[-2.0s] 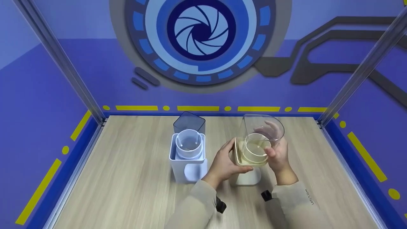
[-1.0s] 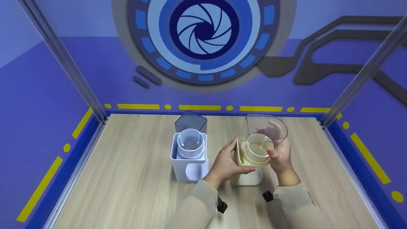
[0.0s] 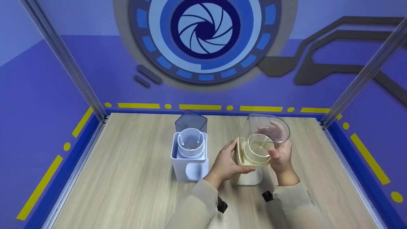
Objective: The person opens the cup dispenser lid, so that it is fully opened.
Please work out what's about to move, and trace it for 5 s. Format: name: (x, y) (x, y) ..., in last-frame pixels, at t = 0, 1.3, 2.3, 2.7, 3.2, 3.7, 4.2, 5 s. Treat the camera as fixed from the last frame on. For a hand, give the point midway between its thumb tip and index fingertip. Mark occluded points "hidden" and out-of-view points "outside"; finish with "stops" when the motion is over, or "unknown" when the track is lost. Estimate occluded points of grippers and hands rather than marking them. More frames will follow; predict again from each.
clear plastic dispenser lid: (265, 135) (266, 133) (267, 131) (273, 129) (285, 121) (296, 113) (294, 112) (278, 120)
right hand: (270, 136) (271, 135) (273, 132) (279, 129) (292, 123) (302, 118) (298, 117) (281, 126)

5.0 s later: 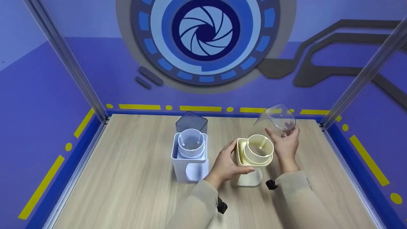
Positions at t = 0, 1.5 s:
clear plastic dispenser lid: (277, 122) (262, 126)
right hand: (281, 127) (274, 133)

